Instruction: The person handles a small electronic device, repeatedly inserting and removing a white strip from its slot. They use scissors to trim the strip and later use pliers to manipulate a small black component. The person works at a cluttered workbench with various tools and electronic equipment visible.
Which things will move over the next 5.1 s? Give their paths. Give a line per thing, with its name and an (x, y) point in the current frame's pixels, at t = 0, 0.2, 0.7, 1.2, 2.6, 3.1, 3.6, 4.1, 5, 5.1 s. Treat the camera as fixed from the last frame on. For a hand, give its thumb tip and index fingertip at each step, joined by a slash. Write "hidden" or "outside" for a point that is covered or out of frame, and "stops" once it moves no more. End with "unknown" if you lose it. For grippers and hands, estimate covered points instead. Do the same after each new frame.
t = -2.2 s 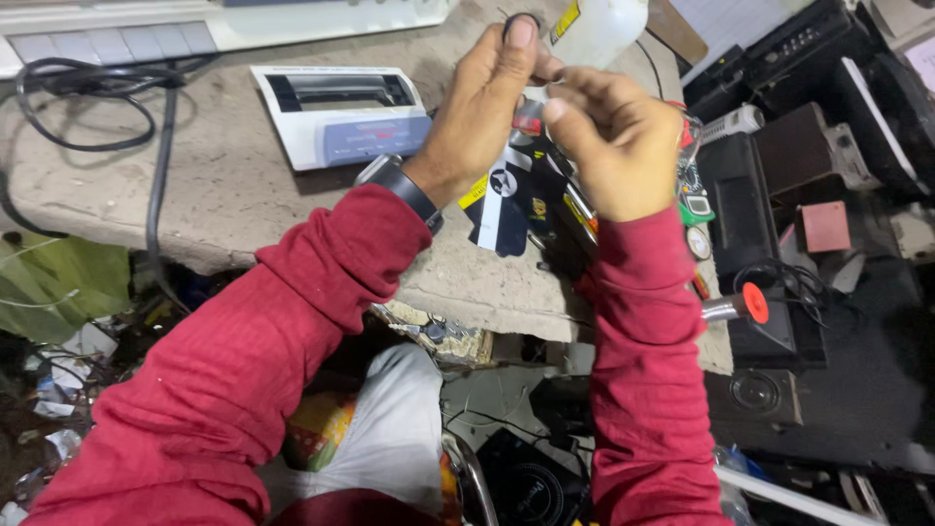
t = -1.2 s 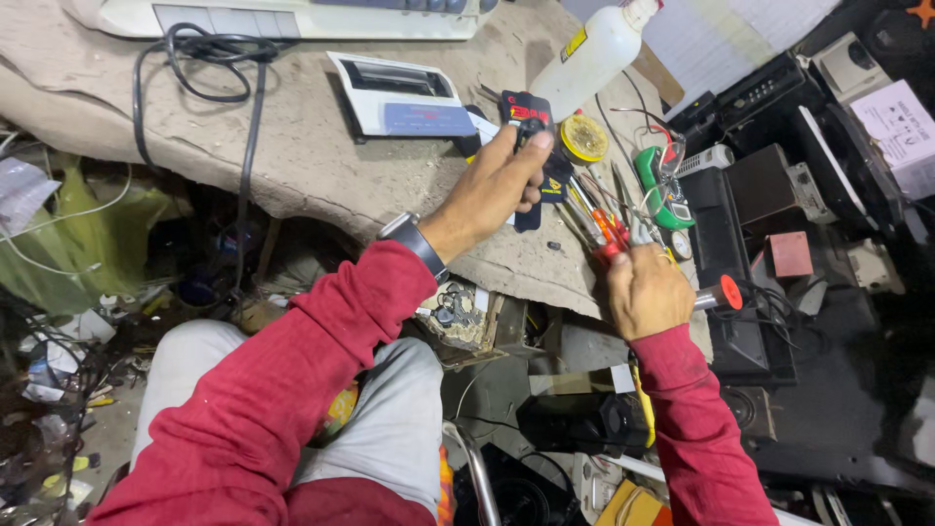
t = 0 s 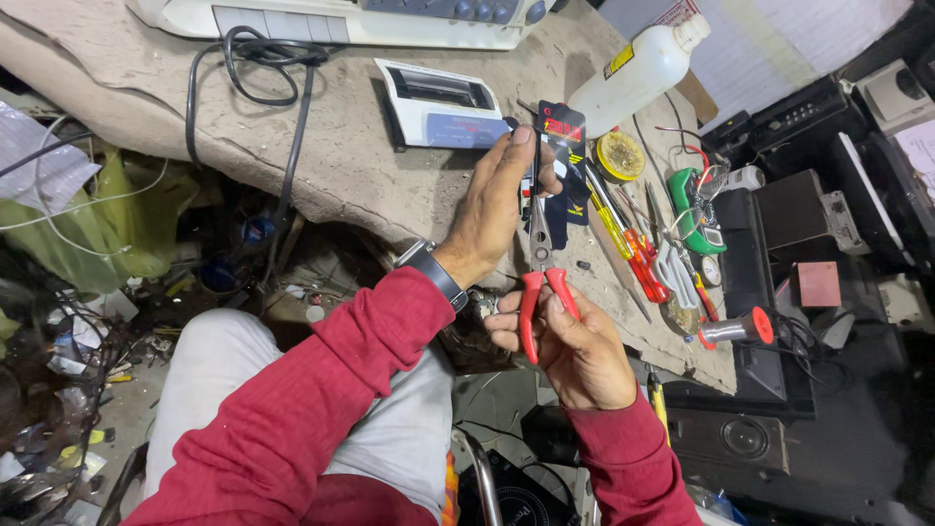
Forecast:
small black electronic device with green circuit board: (529, 183) (529, 184) (531, 169) (531, 186) (510, 179) (383, 89) (469, 136) (541, 178) (536, 183) (533, 186)
red-handled long-nose pliers: (544, 272) (543, 263) (537, 259) (549, 257) (649, 268) stops
left hand: (519, 132)/(549, 161) (525, 135)/(555, 162) (529, 141)/(557, 166) (527, 159)/(553, 183) (495, 139)/(524, 159) (321, 50)/(370, 73) (432, 99)/(466, 132) (527, 150)/(546, 177) stops
right hand: (558, 299)/(525, 280) (559, 294)/(523, 274) (549, 279)/(519, 269) (565, 275)/(539, 271) (489, 457)/(457, 464) (588, 343)/(548, 351) (577, 273)/(568, 288) (568, 298)/(561, 315) (578, 378)/(564, 392) (583, 394)/(570, 400)

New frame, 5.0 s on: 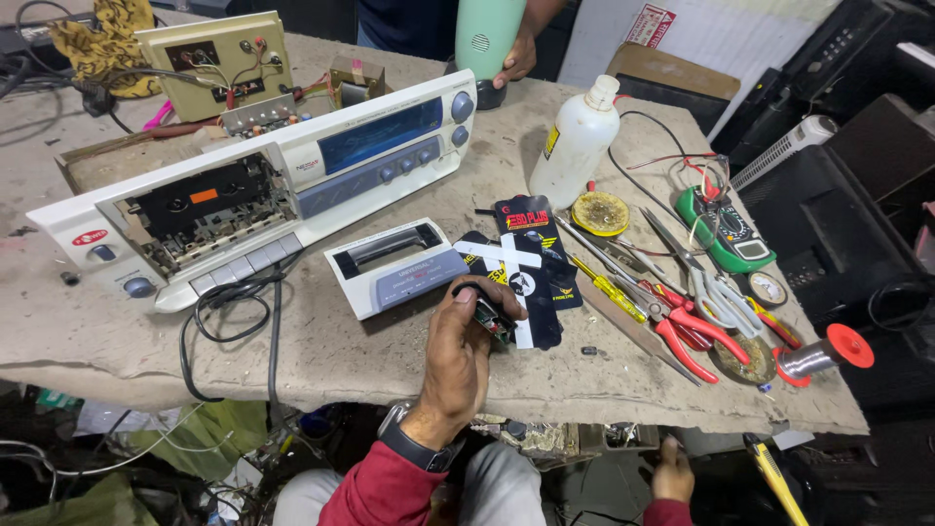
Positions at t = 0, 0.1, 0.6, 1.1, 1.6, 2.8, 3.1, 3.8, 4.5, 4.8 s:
small black electronic device with green circuit board: (489, 314) (488, 318) (476, 304) (487, 310) (500, 304) (508, 305) (508, 305) (508, 300) stops
left hand: (463, 294)/(496, 301) (464, 294)/(497, 302) (497, 306)/(502, 296) (512, 312)/(509, 294) (516, 308)/(496, 270) (524, 315)/(511, 279) (522, 316)/(510, 277) (542, 327)/(541, 274) (517, 74)/(505, 33) (501, 41)/(500, 6)
right hand: (669, 430)/(663, 445) (680, 449)/(671, 455) (663, 476)/(672, 467) (630, 382)/(622, 377) (646, 161)/(625, 192) (519, 226)/(524, 234) (516, 229)/(522, 236) (582, 176)/(585, 198) (622, 162)/(663, 146) (617, 172)/(648, 155)

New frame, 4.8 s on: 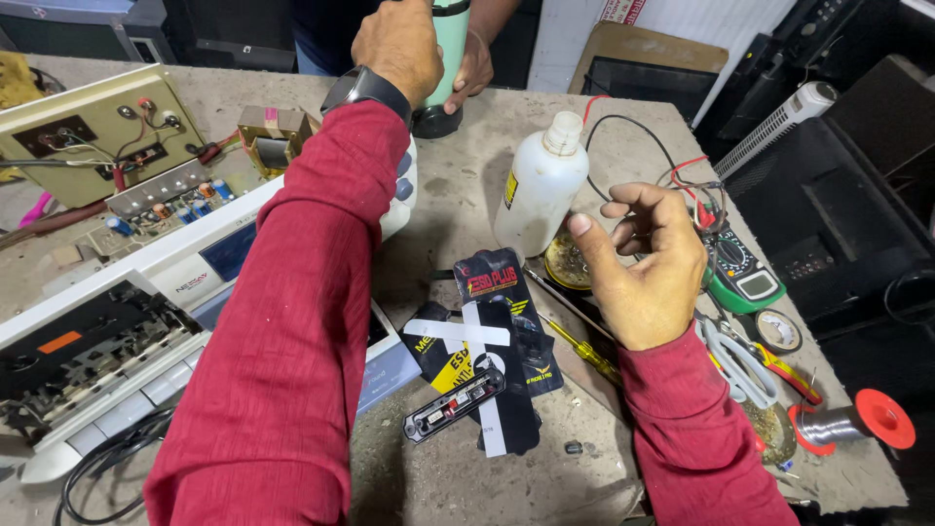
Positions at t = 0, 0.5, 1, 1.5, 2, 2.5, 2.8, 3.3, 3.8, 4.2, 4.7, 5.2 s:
small black electronic device with green circuit board: (454, 405) (454, 405) (481, 387) (445, 376) (419, 420) (436, 420) (416, 435) (339, 454) (282, 468) (282, 477) (289, 467) (285, 474)
red-handled long-nose pliers: (651, 399) (651, 399) (651, 399) (651, 399) (651, 399) (651, 399) (651, 399) (651, 399) (651, 399) (662, 415) (653, 416) outside
left hand: (439, 51)/(432, 9) (475, 99)/(474, 68) (463, 437)/(464, 381) (421, 407)/(435, 367) (390, 473)/(393, 396) (432, 457)/(413, 406) (424, 462)/(399, 420) (367, 468)/(362, 440) (318, 477)/(312, 441) (252, 501)/(307, 447) (259, 480)/(309, 438) (239, 487)/(304, 446)
right hand: (581, 223)/(618, 198) (579, 220)/(606, 204) (604, 212)/(621, 216) (484, 214)/(505, 135) (596, 430)/(595, 445) (638, 411)/(617, 432) (632, 401)/(609, 416) (630, 408)/(616, 416) (537, 486)/(551, 488) (646, 423)/(676, 407) (656, 429)/(692, 420) outside

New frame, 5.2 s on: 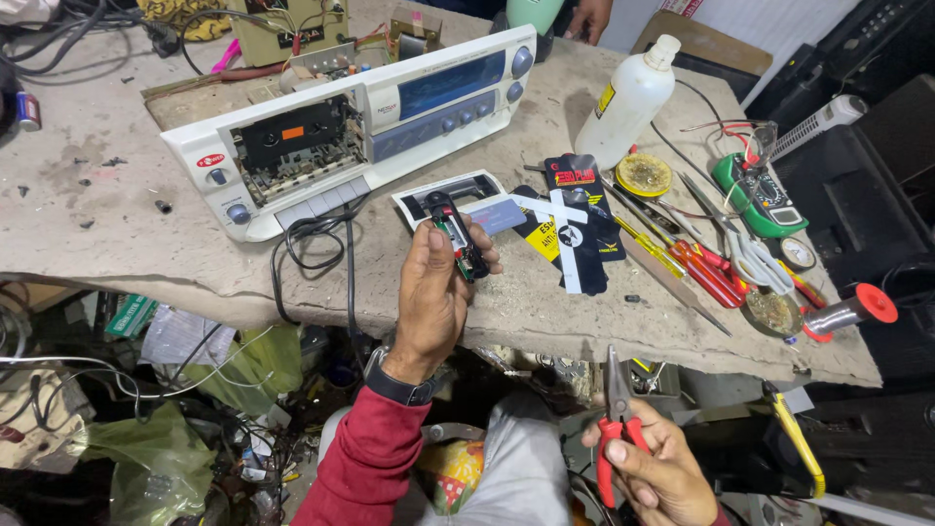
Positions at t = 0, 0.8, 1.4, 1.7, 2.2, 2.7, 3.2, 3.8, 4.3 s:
small black electronic device with green circuit board: (456, 237) (492, 360) (447, 390) (374, 353) (380, 348) (388, 361) (394, 370) (392, 373) (390, 378)
red-handled long-nose pliers: (618, 419) (528, 414) (552, 395) (596, 374) (503, 445) (467, 431) (466, 437) (462, 438) (461, 451)
left hand: (431, 232)/(466, 225) (528, 369)/(521, 341) (470, 373)/(470, 356) (421, 351)/(404, 330) (333, 341)/(376, 328) (336, 362)/(402, 343) (368, 385)/(420, 352) (367, 391)/(420, 357) (359, 389)/(415, 360)
right hand: (614, 445)/(600, 400) (512, 444)/(491, 422) (538, 405)/(524, 376) (582, 414)/(557, 378) (506, 469)/(488, 431) (475, 491)/(441, 454) (481, 494)/(442, 465) (466, 491)/(441, 468) (468, 504)/(439, 489)

